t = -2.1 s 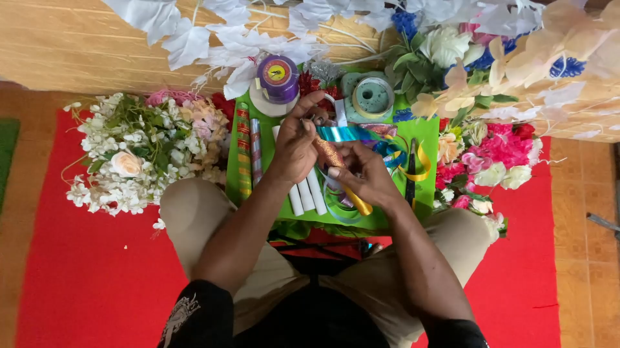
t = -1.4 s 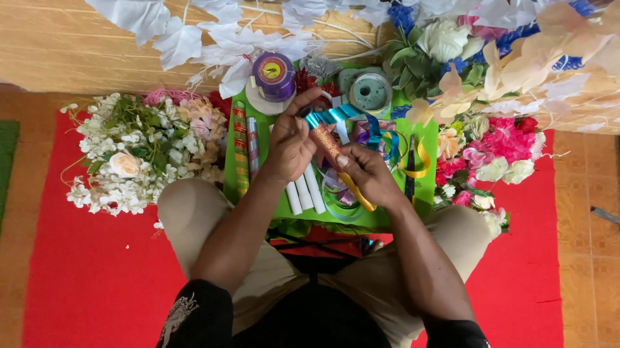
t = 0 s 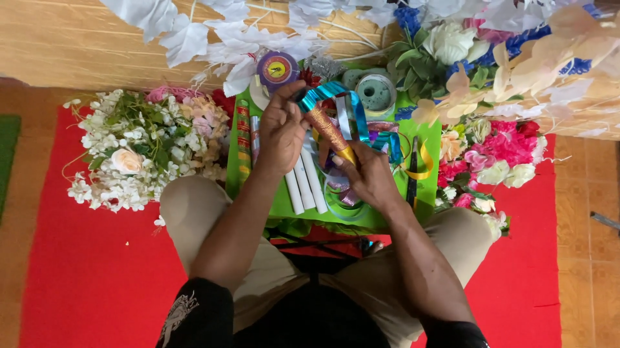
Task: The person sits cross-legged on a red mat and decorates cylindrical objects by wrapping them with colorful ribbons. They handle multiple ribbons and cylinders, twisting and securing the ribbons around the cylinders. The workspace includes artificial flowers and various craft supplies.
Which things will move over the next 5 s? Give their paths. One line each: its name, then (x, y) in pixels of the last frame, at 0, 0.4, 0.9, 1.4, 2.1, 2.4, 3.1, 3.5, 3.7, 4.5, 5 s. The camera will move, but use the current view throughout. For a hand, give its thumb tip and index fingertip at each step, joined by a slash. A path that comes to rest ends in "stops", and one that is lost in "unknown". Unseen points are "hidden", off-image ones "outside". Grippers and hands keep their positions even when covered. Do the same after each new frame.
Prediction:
gold and copper glitter tube: (336, 141) (331, 147) (328, 142) (328, 146) (329, 146) (327, 146) (328, 155) (325, 151) (324, 148) (325, 150) (329, 147)
metallic teal ribbon: (353, 101) (355, 109) (353, 106) (356, 106) (351, 107) (336, 105) (342, 109) (337, 118) (332, 114) (337, 113) (338, 104)
left hand: (295, 107)/(298, 89) (298, 109)/(308, 85) (296, 109)/(299, 90) (294, 107)/(309, 93) (302, 107)/(312, 107) (307, 103)/(310, 111) (300, 108)/(310, 111) (297, 109)/(308, 102) (300, 111)/(309, 101) (297, 113)/(315, 100) (304, 107)/(317, 110)
right hand: (338, 161)/(340, 150) (333, 167)/(329, 170) (330, 164)/(335, 152) (335, 166)/(328, 166) (333, 161)/(325, 162) (333, 160)/(326, 162) (334, 164)/(323, 169) (331, 170)/(325, 167) (327, 171)/(328, 162) (333, 164)/(323, 177) (339, 161)/(326, 171)

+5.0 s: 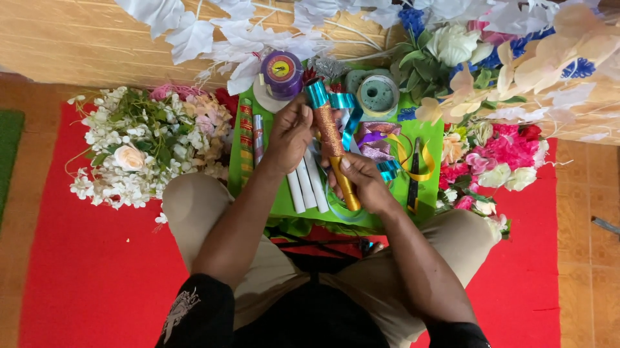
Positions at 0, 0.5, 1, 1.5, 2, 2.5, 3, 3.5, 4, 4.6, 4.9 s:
gold and copper glitter tube: (333, 145) (337, 141) (338, 148) (338, 149) (338, 148) (337, 148) (340, 136) (344, 134) (340, 139) (340, 134) (344, 132)
metallic teal ribbon: (344, 102) (335, 98) (323, 98) (318, 109) (318, 112) (319, 106) (316, 101) (326, 100) (324, 101) (321, 101) (330, 106)
left hand: (309, 105)/(323, 108) (322, 108)/(324, 100) (315, 106)/(324, 98) (315, 109)/(313, 111) (314, 110)/(316, 114) (322, 110)/(324, 114) (324, 107)/(319, 98) (323, 104)/(327, 106) (324, 106)/(323, 111) (322, 105)/(318, 108) (329, 115)/(325, 113)
right hand: (342, 159)/(329, 170) (339, 158)/(336, 155) (348, 157)/(333, 165) (349, 157)/(332, 165) (349, 157)/(332, 163) (351, 155)/(329, 164) (343, 155)/(339, 150) (351, 149)/(343, 154) (350, 153)/(337, 158) (341, 156)/(340, 151) (352, 155)/(343, 156)

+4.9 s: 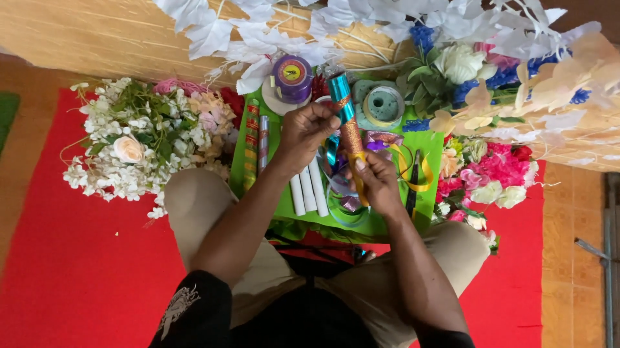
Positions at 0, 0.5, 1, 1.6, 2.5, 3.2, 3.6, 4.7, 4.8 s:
metallic teal ribbon: (341, 112) (339, 113) (338, 114) (343, 113) (342, 115) (342, 120) (341, 118) (347, 122) (347, 124)

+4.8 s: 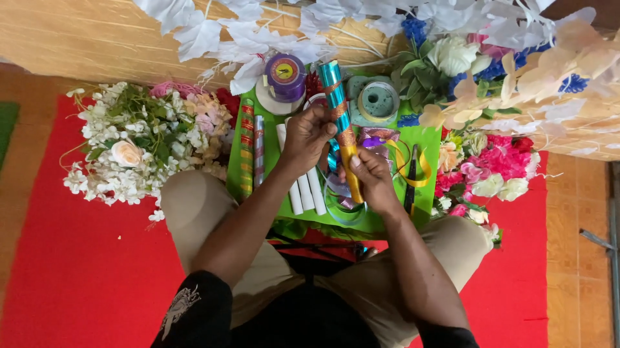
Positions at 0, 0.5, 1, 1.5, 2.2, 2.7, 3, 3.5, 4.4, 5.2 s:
gold and copper glitter tube: (344, 132) (341, 131) (345, 135) (340, 128) (344, 135) (341, 135) (346, 140) (341, 143) (318, 147) (312, 160)
metallic teal ribbon: (340, 121) (338, 121) (343, 128) (337, 121) (341, 129) (337, 132) (341, 137) (335, 141) (306, 167) (305, 192)
left hand: (338, 125)/(338, 118) (337, 122)/(338, 120) (343, 129)/(344, 130) (341, 125)/(338, 126) (343, 137)/(343, 132) (347, 141)/(340, 132) (346, 147)/(340, 133) (344, 151)/(342, 139) (317, 153)/(313, 142) (314, 168)/(306, 159)
right hand: (352, 157)/(339, 157) (348, 159)/(339, 149) (357, 158)/(340, 154) (346, 158)/(338, 154) (353, 157)/(339, 153) (354, 158)/(344, 152) (358, 158)/(346, 155) (366, 164)/(349, 153) (398, 192)/(379, 178) (365, 205)/(360, 190)

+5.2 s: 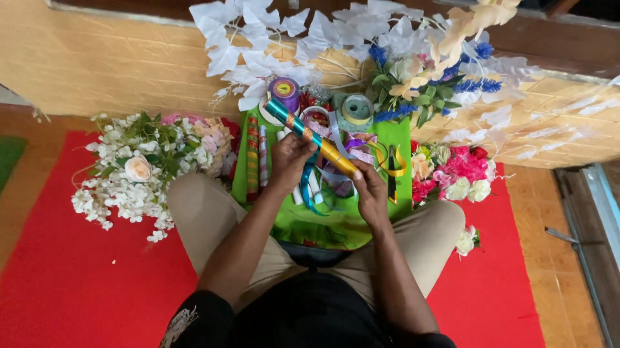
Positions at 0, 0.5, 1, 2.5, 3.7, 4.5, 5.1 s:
gold and copper glitter tube: (314, 139) (330, 143) (333, 145) (337, 150) (347, 152) (345, 151) (343, 162)
metallic teal ribbon: (309, 166) (330, 152) (329, 167) (339, 164) (345, 166) (347, 162) (344, 168)
left hand: (316, 145)/(309, 140) (337, 153)/(330, 147) (337, 159)/(330, 148) (339, 164)/(328, 159) (337, 170)/(341, 172) (338, 164)/(340, 171) (342, 165)/(341, 167)
right hand: (358, 172)/(353, 162) (349, 189)/(353, 173) (346, 189)/(348, 171) (353, 186)/(353, 166) (360, 186)/(364, 169) (363, 187)/(359, 173) (364, 190)/(351, 179)

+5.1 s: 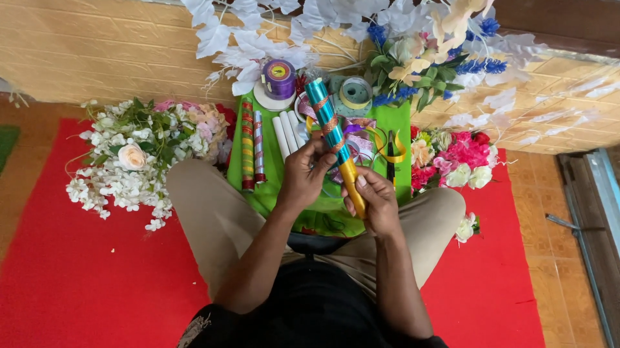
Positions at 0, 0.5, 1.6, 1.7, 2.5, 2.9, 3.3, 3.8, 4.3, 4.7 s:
gold and copper glitter tube: (339, 149) (334, 146) (339, 148) (340, 148) (336, 142) (339, 150) (331, 139) (337, 138) (334, 134) (336, 131)
left hand: (337, 152)/(336, 154) (332, 154)/(332, 156) (343, 164)/(341, 154) (345, 164)/(342, 153) (343, 159)/(337, 149) (342, 162)/(340, 148) (339, 157)/(334, 145) (345, 158)/(339, 143) stops

